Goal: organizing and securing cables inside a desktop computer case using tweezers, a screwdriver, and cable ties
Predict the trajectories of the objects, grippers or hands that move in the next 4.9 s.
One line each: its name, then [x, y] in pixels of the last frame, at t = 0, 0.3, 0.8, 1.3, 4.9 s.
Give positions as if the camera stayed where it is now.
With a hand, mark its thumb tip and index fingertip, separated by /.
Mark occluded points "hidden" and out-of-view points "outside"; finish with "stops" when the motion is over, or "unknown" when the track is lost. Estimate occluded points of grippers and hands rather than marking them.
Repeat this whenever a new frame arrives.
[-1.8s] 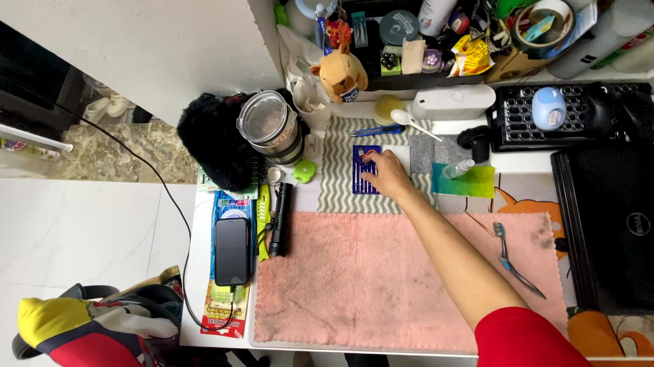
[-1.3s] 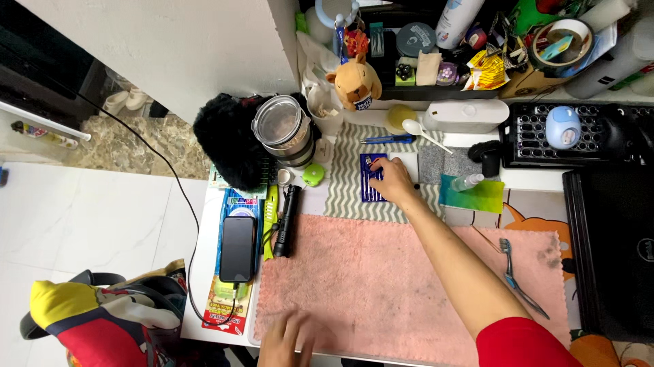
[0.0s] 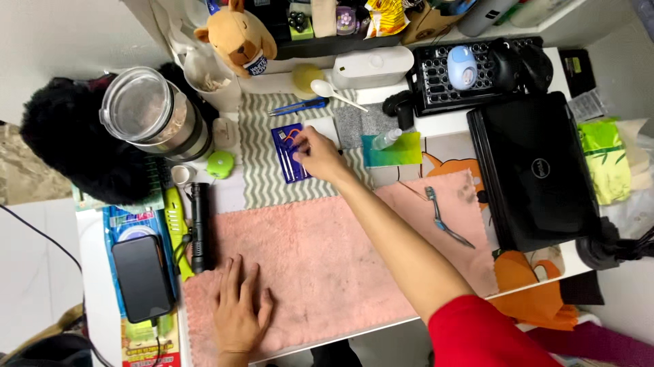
small silver precision screwdriver: hidden [345, 194] [311, 366] outside hidden
left hand: [266, 290]/[255, 266] [264, 294]/[253, 269] outside outside outside
right hand: [297, 155]/[296, 144] [347, 168]/[329, 158] outside/[304, 334] outside outside

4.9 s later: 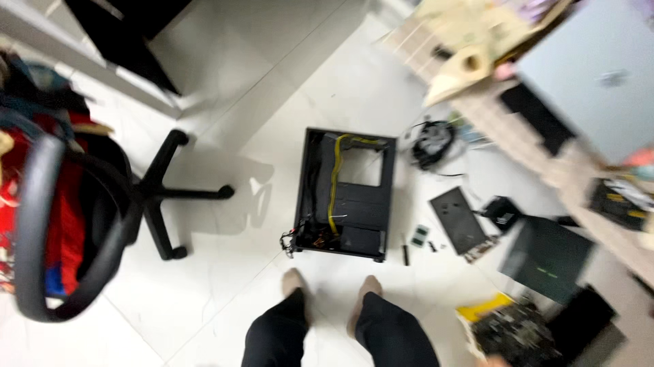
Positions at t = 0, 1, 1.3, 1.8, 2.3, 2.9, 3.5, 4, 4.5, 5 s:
white cable tie: [339, 216] [352, 239] [355, 244] [358, 244] [358, 244] [359, 244] [358, 244] [360, 243] [363, 243] [367, 243]
left hand: [246, 312]/[243, 318] [359, 244]/[355, 245] [357, 244]/[356, 246] [356, 245]/[352, 249] [355, 245]/[353, 250] [356, 244]/[353, 249] [356, 244]/[353, 249] [358, 245]/[358, 245] [359, 243]/[360, 243] [358, 239]/[357, 239]
right hand: [475, 337]/[476, 342] [369, 239]/[365, 237] [372, 242]/[368, 239] [367, 243]/[365, 241] stops

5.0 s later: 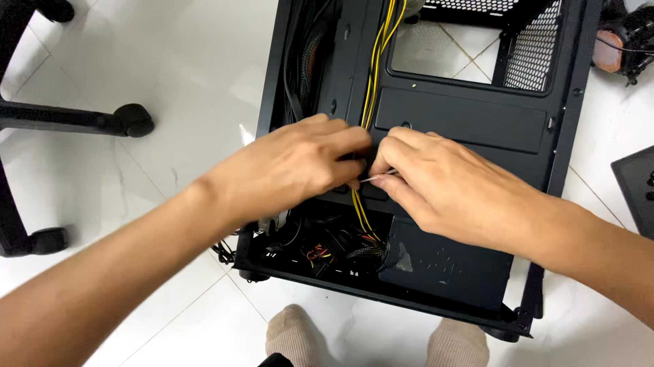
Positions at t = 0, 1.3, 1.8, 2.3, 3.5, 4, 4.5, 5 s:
small silver precision screwdriver: [389, 172] hidden [404, 188] [433, 185] [408, 183] [397, 184] [394, 185] [391, 180]
white cable tie: [371, 179] [376, 191] [368, 196] [369, 194] [353, 184] [336, 175] stops
left hand: [349, 173]/[345, 172] [357, 200]/[356, 183] [365, 201]/[359, 190] [356, 174]/[352, 183] [357, 190]/[352, 187] [343, 180]/[345, 184] stops
right hand: [376, 182]/[385, 184] [417, 176]/[412, 177] [389, 194]/[384, 190] [419, 184]/[415, 184] [390, 183]/[385, 181] [378, 182]/[373, 180] [376, 184]/[374, 180] [370, 182]/[364, 181]

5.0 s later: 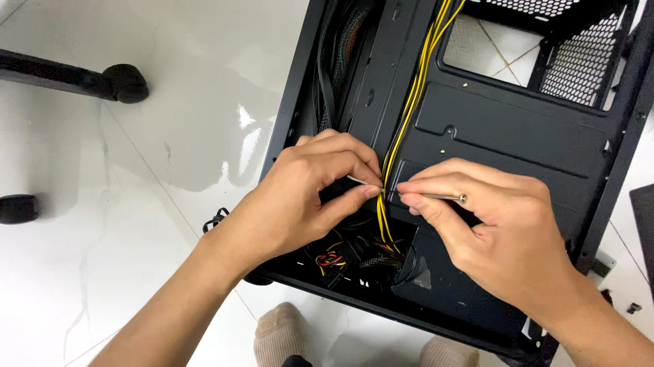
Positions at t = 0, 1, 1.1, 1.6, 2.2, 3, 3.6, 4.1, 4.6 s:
small silver precision screwdriver: [434, 196] [436, 187] [443, 192] [443, 201] [447, 202] [441, 196] [467, 191] [490, 187] [484, 194]
white cable tie: [366, 183] [400, 192] [404, 192] [411, 194] [412, 189] [417, 192] [415, 198] [414, 196] [393, 193]
left hand: [376, 190]/[374, 196] [383, 189]/[378, 188] [371, 183]/[375, 189] [381, 174]/[378, 184] [375, 186]/[375, 193] [386, 186]/[382, 195] [389, 177]/[384, 198] [391, 208]/[372, 187] [390, 205]/[376, 191]
right hand: [408, 194]/[401, 193] [403, 196]/[401, 189] [404, 198]/[402, 191] [412, 200]/[410, 199] [410, 198]/[405, 188] [411, 194]/[413, 197] [417, 196]/[431, 209] [456, 179]/[449, 181] [407, 189]/[405, 185]

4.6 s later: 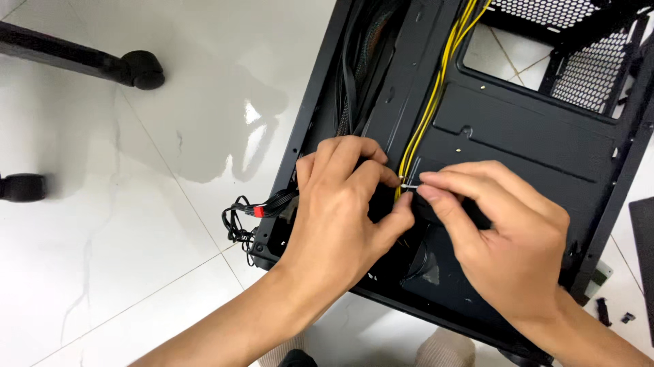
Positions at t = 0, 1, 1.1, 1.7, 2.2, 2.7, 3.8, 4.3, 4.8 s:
small silver precision screwdriver: [498, 192] [485, 204] [485, 200] [475, 198] [464, 191] [450, 199] [450, 198] [449, 191] [431, 184]
white cable tie: [410, 187] [415, 184] [412, 184] [390, 188] stops
left hand: [406, 198]/[393, 184] [402, 184]/[396, 187] [400, 184]/[394, 186] [397, 191]/[386, 198] [389, 192]/[375, 203] [390, 192]/[375, 202] [392, 190]/[376, 201] [395, 190]/[387, 199] [396, 186]/[385, 196]
right hand: [424, 183]/[423, 179] [455, 194]/[456, 184] [456, 191]/[453, 181] [452, 200]/[451, 192] [442, 188]/[436, 188] [425, 195]/[424, 192] [426, 192]/[424, 191] [424, 188]/[419, 191] [416, 185]/[417, 196]

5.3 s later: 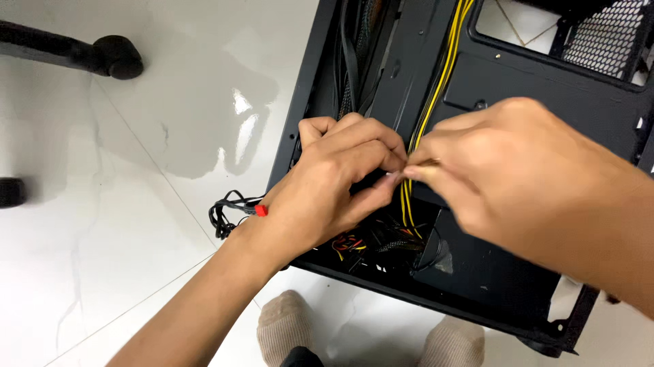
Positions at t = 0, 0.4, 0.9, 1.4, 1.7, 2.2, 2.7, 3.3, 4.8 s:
small silver precision screwdriver: [427, 163] [449, 159] [463, 169] [476, 180] [482, 185] [480, 177] [468, 170] [488, 173] [483, 178]
white cable tie: [394, 174] [409, 176] [420, 175] [434, 176] [449, 179] [436, 172] [428, 171] [442, 170] [440, 171]
left hand: [399, 174]/[396, 184] [401, 173]/[395, 178] [404, 166]/[396, 174] [375, 145]/[387, 173] [395, 146]/[399, 175] [408, 169]/[401, 173] [385, 154]/[397, 173] [380, 150]/[399, 174] [411, 165]/[404, 173]
right hand: [417, 173]/[434, 186] [424, 173]/[419, 169] [428, 177]/[428, 181] [437, 179]/[440, 185] [445, 188]/[444, 181] [438, 176]/[438, 177] [433, 170]/[437, 180] [446, 174]/[443, 172] [441, 177]/[437, 177]

